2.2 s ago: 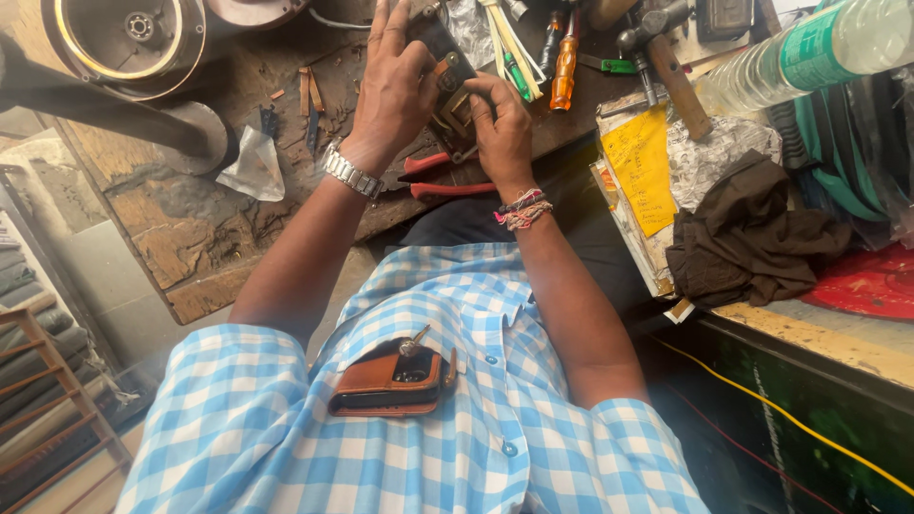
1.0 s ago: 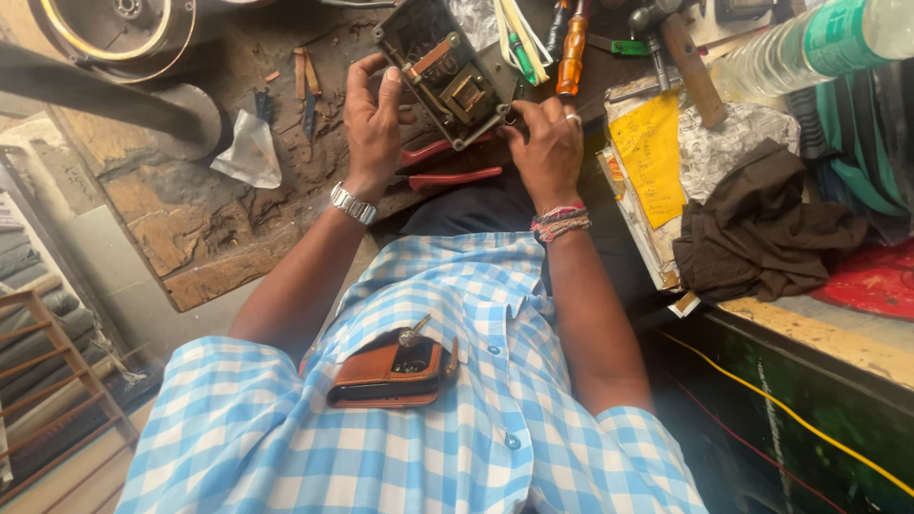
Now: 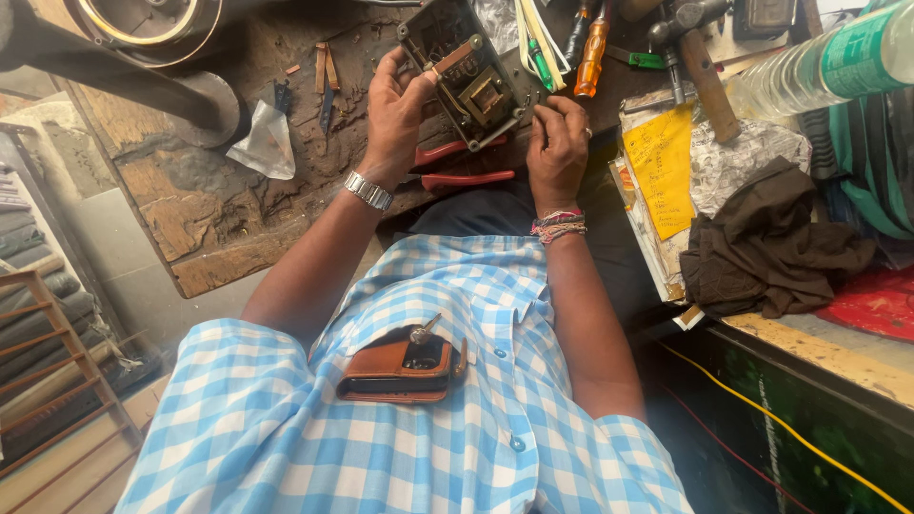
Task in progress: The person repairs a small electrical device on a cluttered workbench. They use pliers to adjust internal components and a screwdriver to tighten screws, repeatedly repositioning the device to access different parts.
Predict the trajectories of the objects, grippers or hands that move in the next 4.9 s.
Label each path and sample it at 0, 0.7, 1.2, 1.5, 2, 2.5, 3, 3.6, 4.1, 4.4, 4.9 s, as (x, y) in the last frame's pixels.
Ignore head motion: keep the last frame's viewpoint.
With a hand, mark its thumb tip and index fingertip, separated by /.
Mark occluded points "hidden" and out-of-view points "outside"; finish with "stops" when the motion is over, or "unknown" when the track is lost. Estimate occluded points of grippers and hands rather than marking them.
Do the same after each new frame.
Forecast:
open black electrical device box: (461, 74) (458, 72) (441, 68) (438, 68) (436, 77) (442, 79) (448, 45) (442, 63) stops
red-handled pliers: (440, 168) (440, 168) (440, 168) (439, 169) (431, 173) (479, 201) (516, 121) (483, 98) (500, 90) (479, 104) (476, 105)
left hand: (429, 73)/(417, 46) (444, 85)/(411, 48) (418, 75)/(391, 20) (421, 79)/(403, 33) (414, 78)/(405, 28) (424, 69)/(441, 24) (441, 63)/(448, 21) (421, 54)/(429, 0) (423, 52)/outside (424, 54)/(431, 1) (424, 61)/(435, 2)
right hand: (535, 119)/(538, 109) (532, 119)/(537, 110) (514, 152)/(521, 136) (470, 196)/(468, 172) (472, 171)/(466, 165) (513, 246)/(496, 223) (513, 174)/(548, 109) (507, 147)/(506, 82) (495, 145)/(511, 84) (485, 155)/(497, 96) (485, 157)/(492, 101)

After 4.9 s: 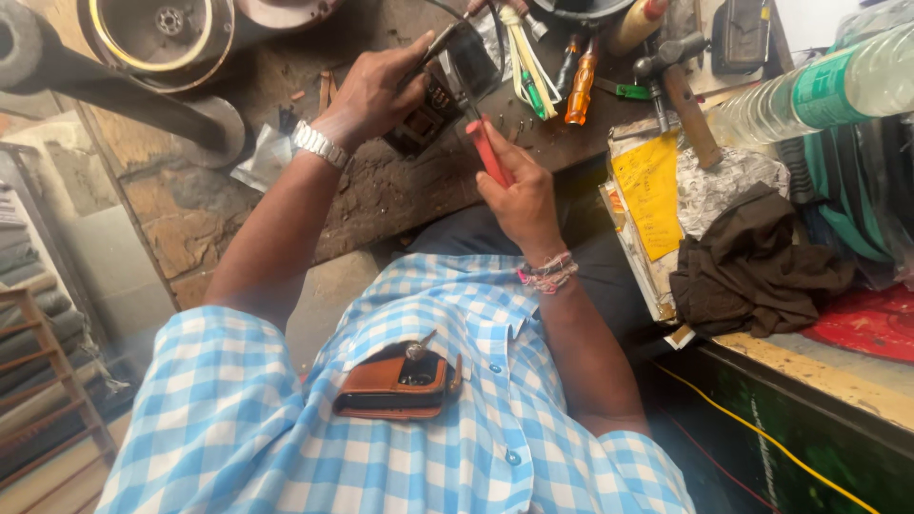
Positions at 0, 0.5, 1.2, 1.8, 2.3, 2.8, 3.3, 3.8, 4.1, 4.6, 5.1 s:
red-handled pliers: (473, 123) (473, 130) (475, 114) (488, 118) (479, 135) (471, 142) (469, 141) (491, 212) (441, 195) (433, 194) (433, 194)
left hand: (423, 81)/(434, 27) (423, 80)/(435, 27) (429, 83)/(439, 28) (428, 90)/(442, 38) (426, 84)/(443, 31) (424, 87)/(440, 35) (429, 84)/(445, 34) (412, 76)/(414, 48) (423, 79)/(419, 52) (434, 24)/(440, 33) (438, 31)/(428, 18)
right hand: (481, 172)/(488, 119) (485, 179)/(490, 122) (503, 169)/(480, 125) (511, 178)/(498, 122) (486, 186)/(496, 130) (486, 191)/(488, 137) (482, 187)/(486, 129) (517, 247)/(499, 219) (479, 221)/(460, 201) (473, 164)/(487, 144) (468, 149)/(480, 113)

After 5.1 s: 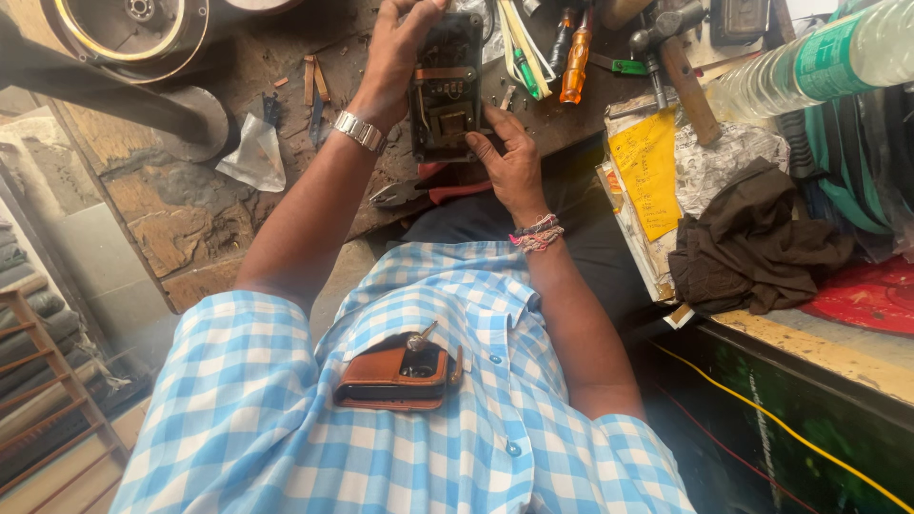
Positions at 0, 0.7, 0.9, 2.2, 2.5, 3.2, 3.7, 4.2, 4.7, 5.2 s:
left hand: (433, 15)/(422, 2) (434, 10)/outside (435, 15)/outside (424, 12)/(426, 11) (414, 11)/outside (430, 47)/(435, 44) (450, 57)/(438, 53) (433, 68)/(418, 56) (381, 71)/(378, 66) (391, 69)/(386, 65)

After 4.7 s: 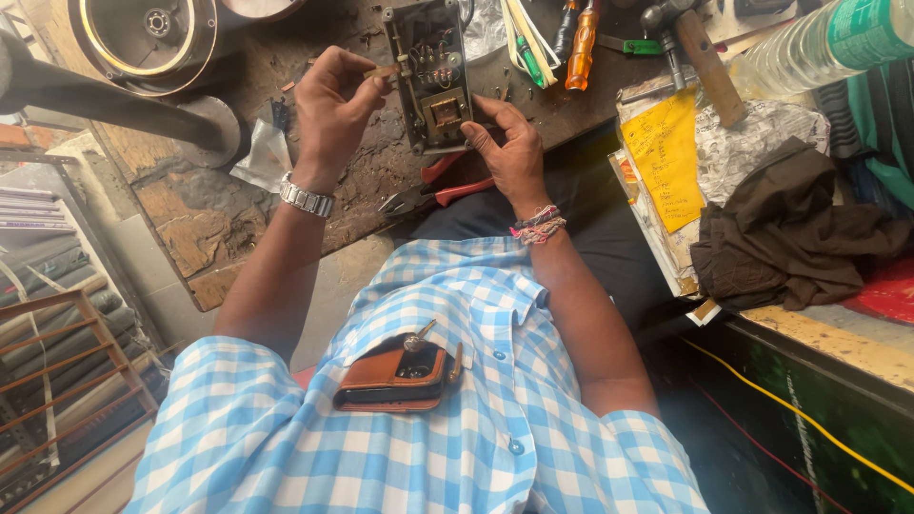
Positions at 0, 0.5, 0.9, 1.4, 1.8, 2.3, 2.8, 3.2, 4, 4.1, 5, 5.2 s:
red-handled pliers: (436, 187) (436, 187) (436, 187) (436, 187) (441, 193) (466, 228) (434, 177) (425, 151) stops
right hand: (463, 126)/(475, 97) (464, 127)/(480, 96) (491, 204)/(488, 180) (502, 174)/(500, 171) (492, 172)/(492, 168) (515, 258)/(503, 247) (449, 219)/(416, 191) (447, 203)/(409, 163) (459, 181)/(404, 145) (456, 183)/(402, 149) (442, 210)/(390, 175) (415, 207)/(386, 162)

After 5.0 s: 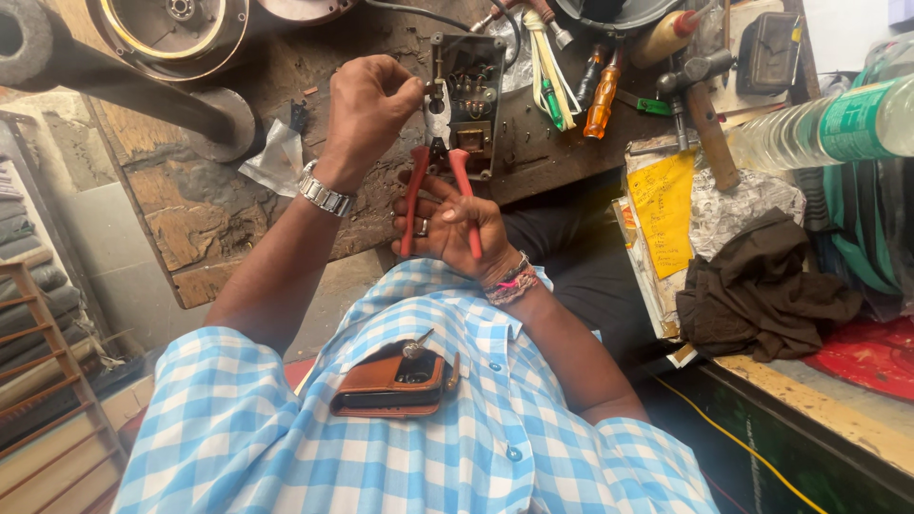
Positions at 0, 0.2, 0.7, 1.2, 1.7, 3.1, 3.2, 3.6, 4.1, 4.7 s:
open black electrical device box: (466, 106) (466, 106) (466, 106) (471, 94) (476, 96) (483, 93) (484, 93) (484, 90) (486, 89) (473, 91)
red-handled pliers: (440, 160) (440, 158) (435, 196) (434, 216) (421, 199) (471, 194) stops
left hand: (416, 82)/(413, 91) (427, 77)/(416, 86) (430, 77)/(423, 83) (446, 89)/(469, 83) (478, 81)/(475, 69) (495, 62)/(491, 59) (493, 63)/(490, 61) (490, 64)/(489, 60) (491, 65)/(487, 62) (438, 45)/(426, 21)
right hand: (456, 219)/(407, 180) (429, 214)/(404, 168) (452, 253)/(419, 195) (458, 252)/(437, 198) (424, 223)/(430, 195) (501, 104)/(516, 68) (501, 104)/(515, 67) (502, 104)/(514, 68) (504, 100)/(520, 67) (496, 129)/(508, 113)

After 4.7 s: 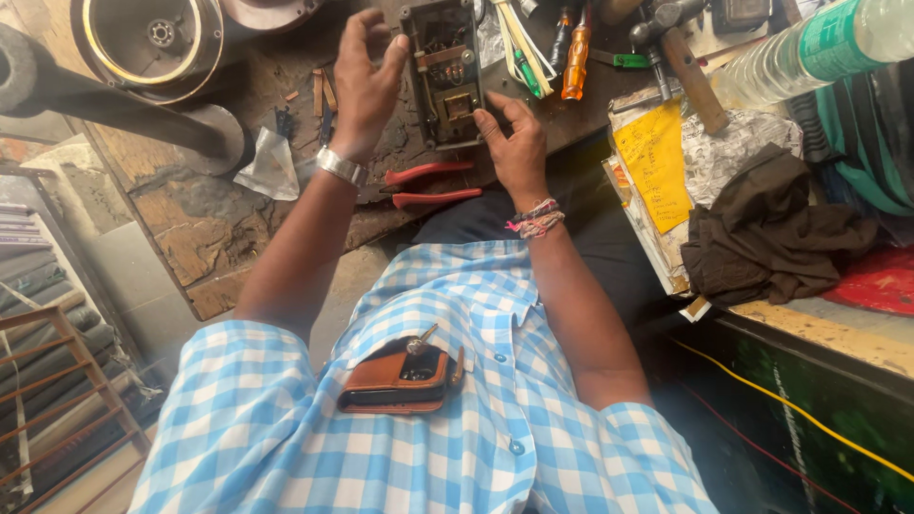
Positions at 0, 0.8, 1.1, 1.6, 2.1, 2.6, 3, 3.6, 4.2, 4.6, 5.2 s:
open black electrical device box: (444, 76) (446, 96) (466, 90) (469, 89) (478, 91) (473, 89) (472, 90) (473, 93) (470, 93) (467, 92) (442, 91)
orange-handled screwdriver: (576, 59) (576, 59) (576, 59) (576, 59) (576, 59) (576, 59) (576, 59) (576, 59) (576, 59) (573, 52) (627, 153)
left hand: (403, 34)/(388, 12) (443, 61)/(404, 26) (472, 53)/(435, 12) (476, 49)/(444, 13) (469, 42)/(444, 12) (472, 41)/(446, 12) (474, 43)/(445, 14) (472, 51)/(443, 17) (468, 54)/(441, 20) (465, 56)/(432, 20) (437, 73)/(433, 48)
right hand: (475, 111)/(486, 92) (514, 99)/(511, 76) (488, 84)/(497, 66) (497, 78)/(493, 65) (507, 85)/(516, 77) (496, 79)/(502, 72) (494, 78)/(499, 71) (493, 88)/(493, 61) (495, 89)/(495, 55) (557, 80)/(584, 33) (621, 192)/(643, 146)

